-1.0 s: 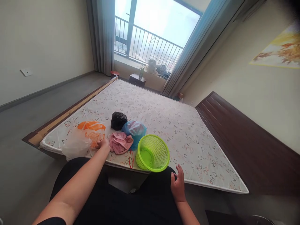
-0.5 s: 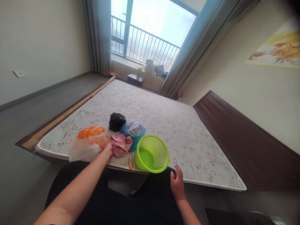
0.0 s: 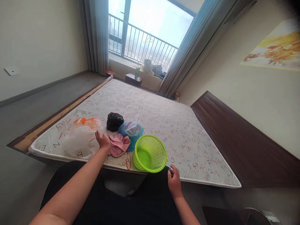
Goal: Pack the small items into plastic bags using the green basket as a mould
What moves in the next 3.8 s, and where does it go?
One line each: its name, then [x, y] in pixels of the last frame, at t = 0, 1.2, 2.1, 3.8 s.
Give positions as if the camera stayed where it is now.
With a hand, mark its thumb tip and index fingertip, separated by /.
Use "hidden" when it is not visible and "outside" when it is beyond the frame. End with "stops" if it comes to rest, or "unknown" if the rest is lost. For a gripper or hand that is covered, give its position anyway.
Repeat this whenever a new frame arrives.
right hand: [169, 171]/[170, 165] [164, 158]/[163, 154] [169, 164]/[168, 164] [176, 165]/[176, 161]

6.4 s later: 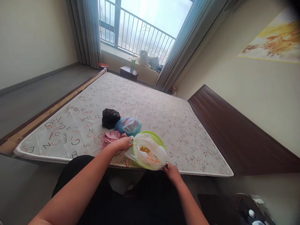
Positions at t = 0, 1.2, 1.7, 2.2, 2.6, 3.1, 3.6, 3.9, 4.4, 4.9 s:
left hand: [133, 145]/[133, 143] [133, 147]/[131, 145] [134, 147]/[132, 146] [135, 148]/[132, 147] [134, 148]/[132, 146] [138, 144]/[140, 136] [140, 139]/[140, 140] [140, 143]/[141, 136] [143, 155]/[147, 142] [141, 138]/[141, 138]
right hand: [163, 166]/[163, 166] [170, 157]/[165, 155] [172, 160]/[171, 154] [155, 161]/[159, 155] [166, 158]/[170, 154] [161, 157]/[158, 155] [163, 150]/[164, 144] [159, 150]/[163, 144] [157, 152]/[160, 146] [157, 151]/[161, 146]

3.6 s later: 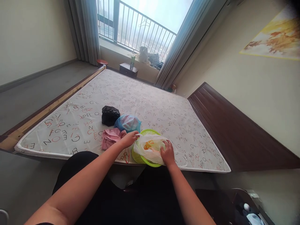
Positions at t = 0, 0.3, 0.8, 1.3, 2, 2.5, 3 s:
green plastic basket: [148, 148] [148, 148] [147, 148] [146, 152] [147, 156] [146, 156] [144, 151]
left hand: [139, 136]/[140, 137] [139, 140]/[141, 133] [143, 151]/[147, 139] [140, 135]/[140, 135] [140, 138]/[137, 141] [133, 142]/[133, 142] [131, 135]/[136, 128]
right hand: [162, 147]/[163, 141] [158, 147]/[162, 141] [156, 149]/[159, 143] [157, 148]/[160, 143] [157, 143]/[159, 138] [157, 146]/[155, 145] [160, 147]/[160, 144]

